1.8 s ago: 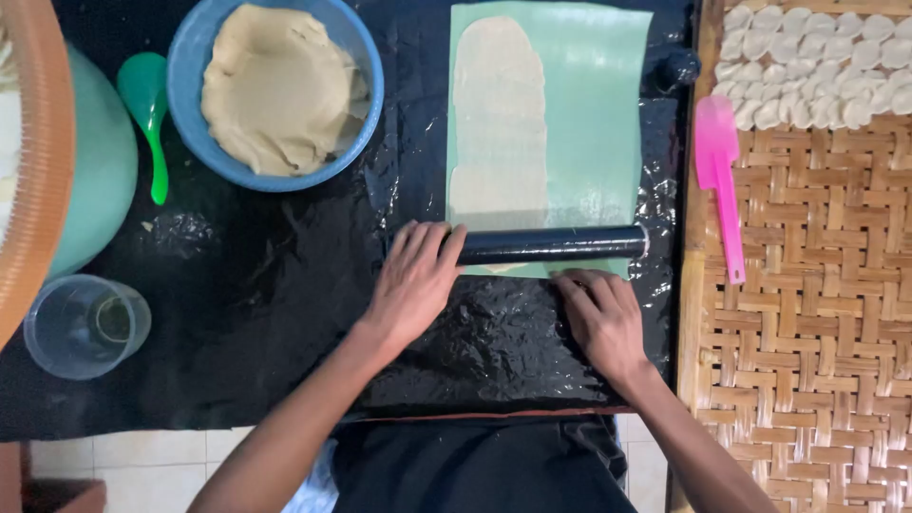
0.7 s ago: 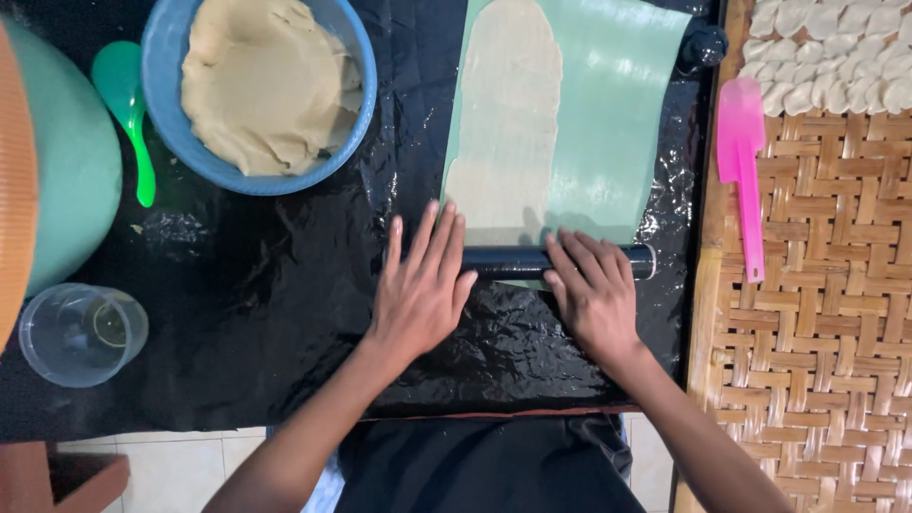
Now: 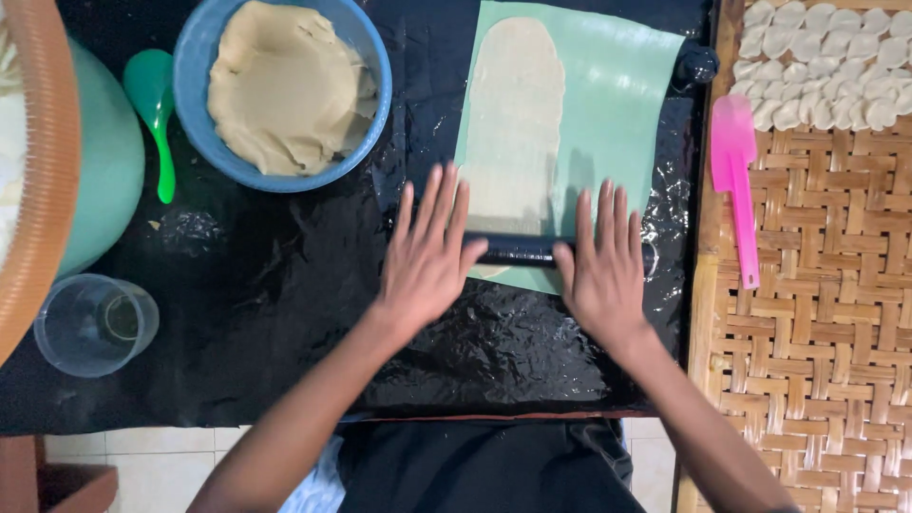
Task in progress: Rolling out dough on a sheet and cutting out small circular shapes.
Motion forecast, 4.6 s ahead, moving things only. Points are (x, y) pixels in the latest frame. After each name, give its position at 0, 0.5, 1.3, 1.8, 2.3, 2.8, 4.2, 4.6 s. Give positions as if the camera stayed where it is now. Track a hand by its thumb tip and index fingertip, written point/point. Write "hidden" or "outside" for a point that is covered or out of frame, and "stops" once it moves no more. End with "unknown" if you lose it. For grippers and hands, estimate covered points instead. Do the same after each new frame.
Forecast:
black rolling pin: (519, 249) (520, 286) (521, 195) (525, 267) (526, 287) (396, 164) stops
pink spatula: (738, 182) (738, 182) (738, 182) (738, 182) (738, 182) (738, 182) (256, 81) (269, 45)
left hand: (485, 241)/(462, 180) (464, 300)/(470, 270) (479, 128)/(452, 76) (477, 279)/(456, 223) (446, 312)/(457, 291) (385, 260)/(356, 235) (264, 79)/(276, 118) (273, 46)/(277, 74)
right hand: (557, 245)/(588, 191) (563, 310)/(581, 275) (578, 132)/(605, 96) (571, 279)/(610, 232) (564, 334)/(565, 319) (599, 315)/(608, 301) (364, 84)/(393, 19) (362, 99)/(389, 33)

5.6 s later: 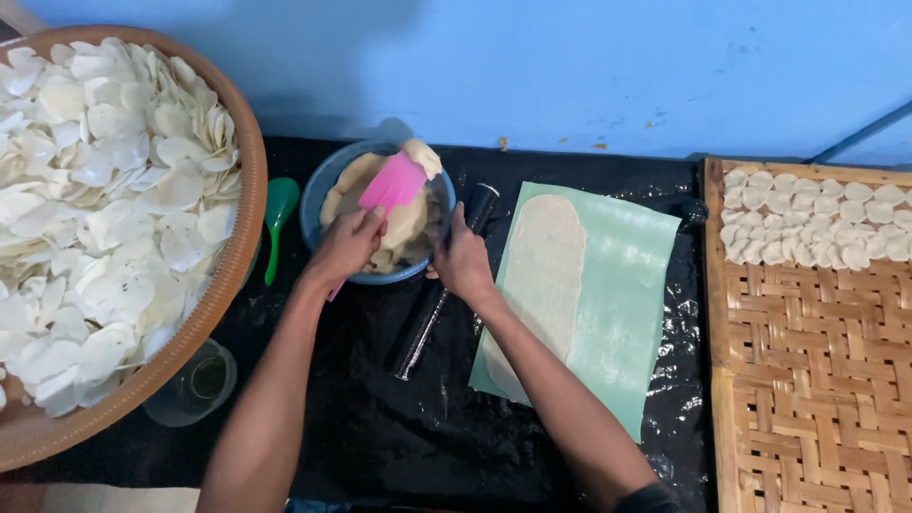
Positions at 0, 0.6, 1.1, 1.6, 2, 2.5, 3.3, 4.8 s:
pink spatula: (379, 208) (484, 353) (519, 374) (552, 412) (560, 423) (569, 425) (579, 418) (597, 427)
green sheet with flattened dough: (577, 302) (577, 302) (580, 278) (589, 272) (575, 276) stops
small lump of dough: (420, 157) (547, 304) (601, 334) (591, 339) (595, 347) (605, 348) stops
left hand: (380, 209)/(381, 237) (480, 369)/(486, 347) (514, 387)/(536, 345) (540, 446)/(550, 386) (552, 461)/(555, 398) (572, 467)/(570, 401) (580, 440)/(583, 392) (596, 458)/(590, 399)
right hand: (432, 236)/(460, 201) (586, 447)/(585, 390) (628, 410)/(617, 385) (603, 409)/(621, 403) stops

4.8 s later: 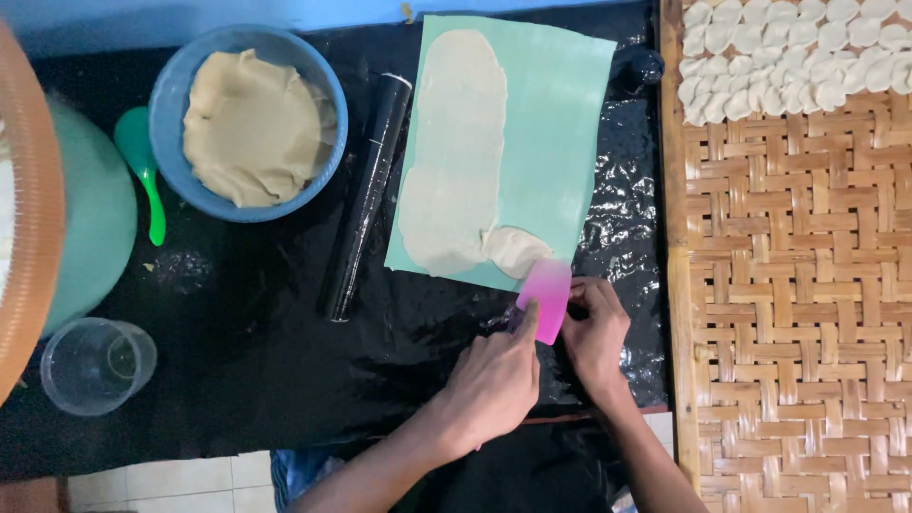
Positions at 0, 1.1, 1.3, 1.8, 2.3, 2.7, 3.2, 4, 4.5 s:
black rolling pin: (366, 197) (366, 197) (366, 197) (366, 197) (440, 223) (488, 274) (491, 259) (490, 221) (481, 236)
pink spatula: (536, 322) (496, 296) (345, 227) (230, 143) stops
small lump of dough: (517, 252) (496, 256) (465, 249) stops
left hand: (531, 355)/(525, 296) (490, 328)/(484, 265) (355, 254)/(330, 222) (340, 223)/(323, 238) (398, 276)/(393, 225) (445, 292)/(474, 256) (491, 251)/(468, 199) (481, 244)/(479, 200) (480, 259)/(466, 222)
right hand: (551, 301)/(565, 295) (552, 304)/(564, 299) (570, 303)/(579, 297) (589, 306)/(605, 273) (558, 293)/(579, 261) (550, 279)/(566, 236) (549, 238)/(573, 191) (580, 108)/(596, 89) (555, 218)/(566, 192)

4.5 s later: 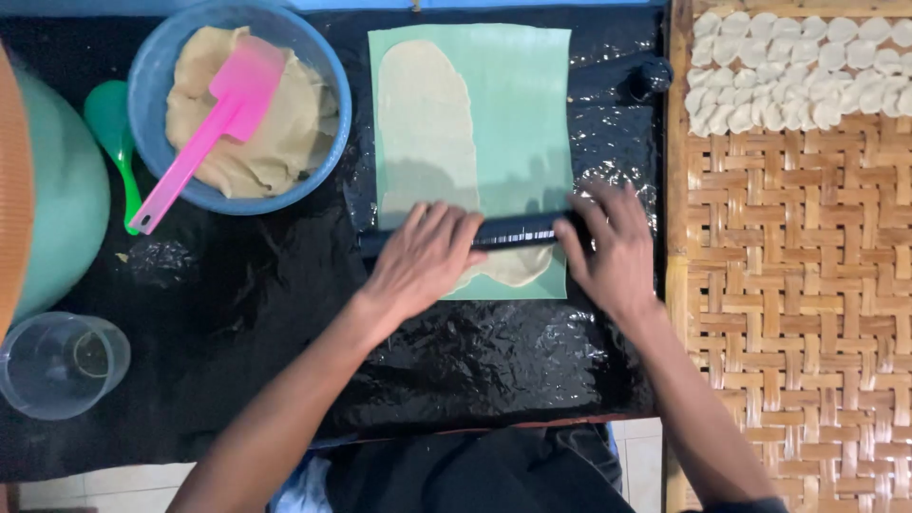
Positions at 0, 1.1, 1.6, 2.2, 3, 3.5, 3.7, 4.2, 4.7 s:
black rolling pin: (487, 234) (494, 168) (496, 170) (492, 204) (499, 253) (499, 233) (502, 230) (502, 261) (501, 259)
green sheet with flattened dough: (472, 161) (472, 161) (472, 161) (472, 161) (472, 161) (472, 161) (472, 161) (472, 161) (461, 138)
left hand: (480, 256)/(468, 218) (479, 196)/(471, 146) (464, 204)/(460, 160) (473, 234)/(464, 188) (468, 288)/(461, 245) (457, 247)/(460, 207) (462, 253)/(458, 194) (435, 302)/(457, 268) (461, 277)/(460, 241)
right hand: (562, 219)/(574, 193) (590, 85)/(612, 57) (547, 303)/(573, 276) (547, 176)/(565, 148) (558, 291)/(577, 249) (564, 257)/(589, 225) (551, 237)/(577, 194) (551, 310)/(570, 268) (552, 295)/(551, 289)

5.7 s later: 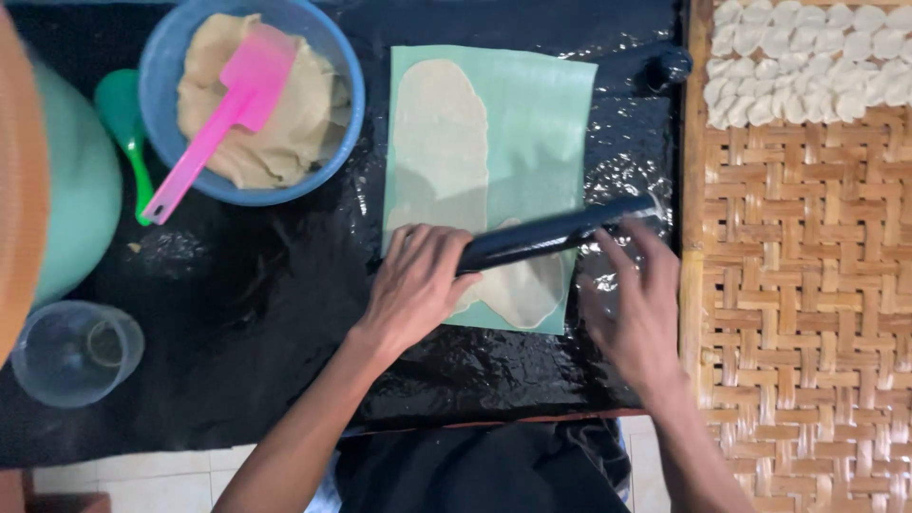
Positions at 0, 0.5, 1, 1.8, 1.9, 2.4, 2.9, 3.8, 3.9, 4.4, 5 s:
black rolling pin: (524, 239) (600, 192) (639, 182) (642, 172) (642, 173) (637, 179) (586, 189) (510, 273) (510, 266) (517, 215) (500, 279)
pink spatula: (228, 114) (214, 113) (392, 214) (440, 243) (440, 262) (416, 213) (250, 143) stops
left hand: (474, 279)/(465, 239) (224, 133)/(185, 102) (380, 211)/(376, 201) (447, 252)/(425, 247) (444, 267)/(431, 254) (404, 220)/(394, 217) (402, 206)/(385, 159) (495, 275)/(475, 212) (498, 254)/(479, 193) (506, 228)/(502, 178) (466, 291)/(471, 255)
right hand: (590, 274)/(607, 234) (600, 260)/(638, 228) (623, 248)/(667, 231) (626, 242)/(666, 223) (627, 241)/(667, 225) (625, 246)/(666, 227) (598, 259)/(638, 225) (559, 291)/(579, 242) (564, 270)/(586, 220) (597, 167)/(631, 129) (561, 340)/(584, 343)

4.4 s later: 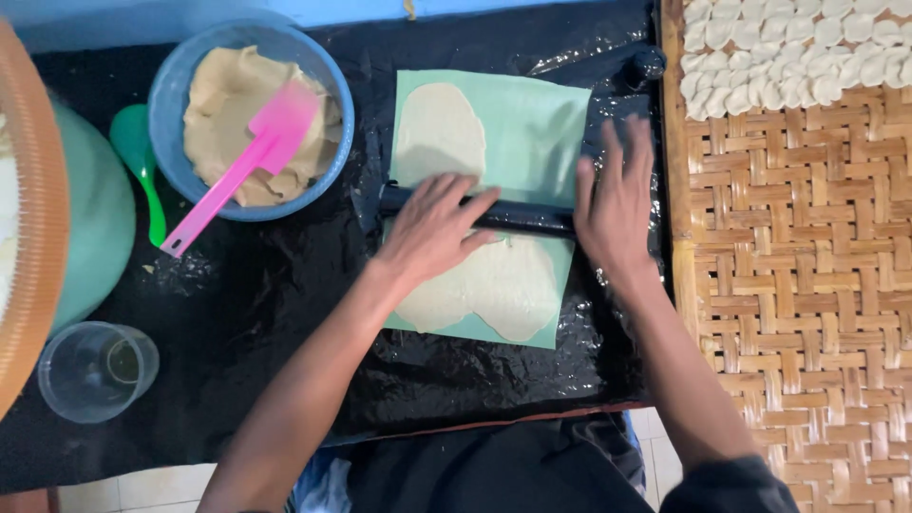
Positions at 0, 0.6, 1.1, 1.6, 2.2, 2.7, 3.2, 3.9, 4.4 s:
black rolling pin: (506, 215) (493, 279) (494, 258) (503, 198) (479, 197) (560, 159) (591, 145) stops
pink spatula: (251, 158) (251, 158) (251, 158) (251, 158) (242, 147) (229, 145) (265, 90) (247, 110) (257, 105)
left hand: (496, 228)/(491, 182) (461, 292)/(464, 256) (488, 269)/(465, 209) (489, 158)/(460, 94) (228, 172)/(203, 160) (226, 156)/(216, 153) (236, 92)/(227, 80) (261, 121)/(243, 132) (265, 122)/(244, 129)
right hand: (579, 166)/(609, 129) (557, 337)/(580, 340) (542, 265)/(556, 218) (550, 140)/(579, 97) (521, 225)/(520, 180) (588, 220)/(608, 186) (609, 208)/(638, 181) (610, 203)/(637, 180) (610, 200)/(636, 180)

